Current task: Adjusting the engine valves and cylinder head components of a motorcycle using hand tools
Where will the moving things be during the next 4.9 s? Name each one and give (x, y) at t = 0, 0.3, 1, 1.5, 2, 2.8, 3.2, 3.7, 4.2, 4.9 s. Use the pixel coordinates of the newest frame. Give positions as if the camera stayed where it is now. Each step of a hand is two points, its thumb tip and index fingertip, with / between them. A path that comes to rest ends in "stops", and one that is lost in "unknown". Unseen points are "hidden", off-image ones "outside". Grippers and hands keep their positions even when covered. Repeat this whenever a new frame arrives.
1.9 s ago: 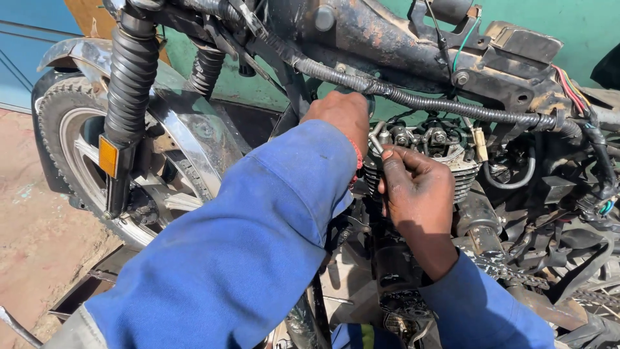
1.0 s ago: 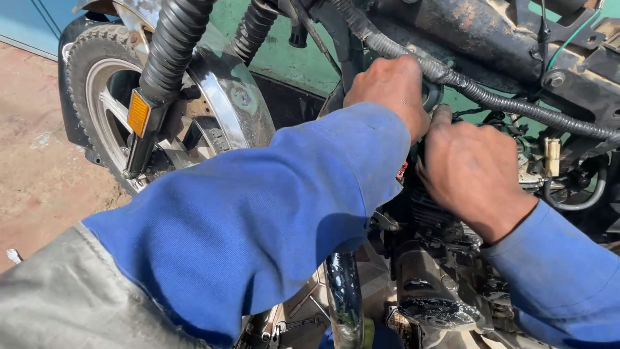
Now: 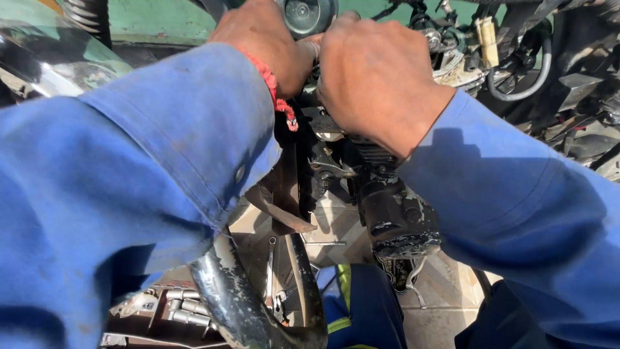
left hand: (325, 43)/(280, 38) (338, 41)/(281, 47) (322, 67)/(291, 85) (313, 82)/(327, 70) (316, 90)/(313, 84) outside/(294, 36) (295, 82)/(303, 92) (305, 97)/(294, 97) (306, 86)/(302, 94) (296, 94)/(285, 87)
right hand: (343, 64)/(353, 48) (353, 49)/(359, 68) (341, 55)/(355, 81) (357, 64)/(366, 77) (344, 82)/(353, 71) (341, 64)/(335, 47) (326, 74)/(334, 63) (334, 77)/(340, 81) (332, 69)/(340, 73) (334, 74)/(346, 75)

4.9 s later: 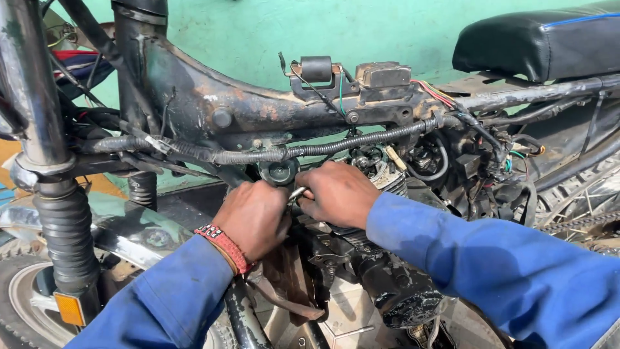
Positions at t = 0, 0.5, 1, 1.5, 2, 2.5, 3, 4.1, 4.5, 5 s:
Y-shaped metal socket wrench: (299, 192) (299, 194) (303, 183) (294, 188) (307, 176) (307, 183) (305, 185) (301, 187) (291, 166) (296, 189)
left hand: (284, 216)/(276, 213) (290, 213)/(285, 205) (299, 219)/(275, 209) (284, 188)/(285, 195) (285, 189)/(283, 201) (287, 196)/(285, 198) (286, 199)/(283, 203) (266, 193)/(263, 198) (267, 183)/(255, 189) (265, 190)/(268, 193)
right hand: (304, 200)/(312, 197) (306, 195)/(308, 189) (302, 191)/(298, 187) (300, 190)/(295, 191) (331, 178)/(322, 194) (330, 188)/(321, 201) (326, 192)/(316, 203) (324, 198)/(316, 201) (317, 162)/(311, 179) (309, 207)/(295, 207)

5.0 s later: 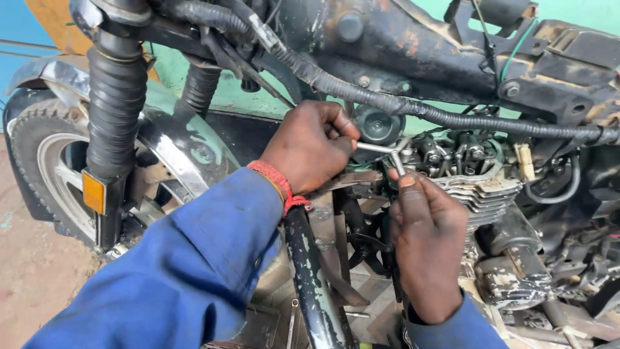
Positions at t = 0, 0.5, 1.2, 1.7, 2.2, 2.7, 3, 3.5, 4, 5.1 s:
Y-shaped metal socket wrench: (394, 151) (390, 155) (382, 149) (383, 149) (385, 157) (397, 150) (398, 150) (395, 152) (392, 155) (374, 148)
left hand: (352, 140)/(355, 145) (348, 147)/(335, 135) (354, 145)/(333, 134) (331, 155)/(340, 122) (332, 145)/(351, 120) (339, 133)/(356, 114) (336, 124)/(355, 126) (368, 126)/(369, 113) (335, 129)/(351, 125) (344, 123)/(336, 120)
right hand: (404, 179)/(384, 173) (402, 178)/(378, 180) (405, 157)/(395, 134) (398, 143)/(396, 134) (415, 152)/(406, 153) (416, 136)/(409, 136) (424, 134)/(434, 136) (412, 140)/(431, 144) (394, 173)/(395, 163) (359, 173)/(375, 170)

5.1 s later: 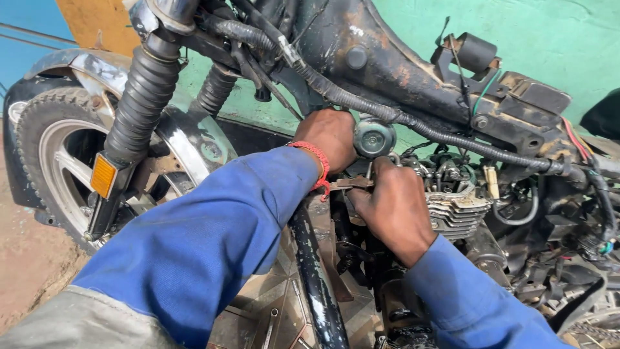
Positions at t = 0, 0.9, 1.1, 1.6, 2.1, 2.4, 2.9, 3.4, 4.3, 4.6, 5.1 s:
Y-shaped metal socket wrench: (372, 167) (380, 167) (376, 167) (389, 164) (422, 169) (431, 166) (410, 174) (395, 176) (404, 185) (384, 179) (373, 197)
left hand: (347, 143)/(340, 140) (361, 156)/(350, 151) (352, 157)/(343, 154) (354, 155)/(347, 153) (354, 154)/(352, 158) (348, 143)/(357, 149) (358, 141)/(357, 143) (334, 164)/(351, 162) (404, 188)/(401, 173) (413, 204)/(412, 204) (400, 201)/(401, 219)
right hand: (358, 187)/(371, 186) (404, 159)/(367, 170) (407, 159)/(373, 170) (407, 152)/(405, 179) (446, 176)/(445, 172) (467, 183)/(457, 167) (435, 178)/(413, 172) (419, 178)/(411, 172) (426, 179)/(422, 171) (424, 173)/(426, 178) (410, 183)/(405, 187)

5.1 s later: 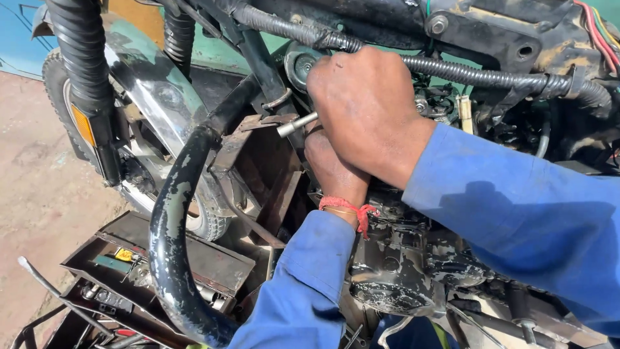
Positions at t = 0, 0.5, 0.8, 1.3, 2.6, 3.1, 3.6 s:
Y-shaped metal socket wrench: (305, 120) (308, 125) (347, 105) (356, 112) (321, 104) (350, 117) (372, 109)
left hand: (352, 130)/(350, 149) (351, 127)/(351, 147) (353, 114)/(352, 122) (360, 129)/(357, 111) (356, 114)/(361, 128) (357, 133)/(359, 96) (357, 111)/(361, 92)
right hand: (351, 103)/(343, 108) (357, 103)/(342, 107) (374, 115)/(379, 111) (379, 109)/(355, 99) (341, 103)/(358, 111) (370, 116)/(348, 112) (401, 119)/(367, 86)

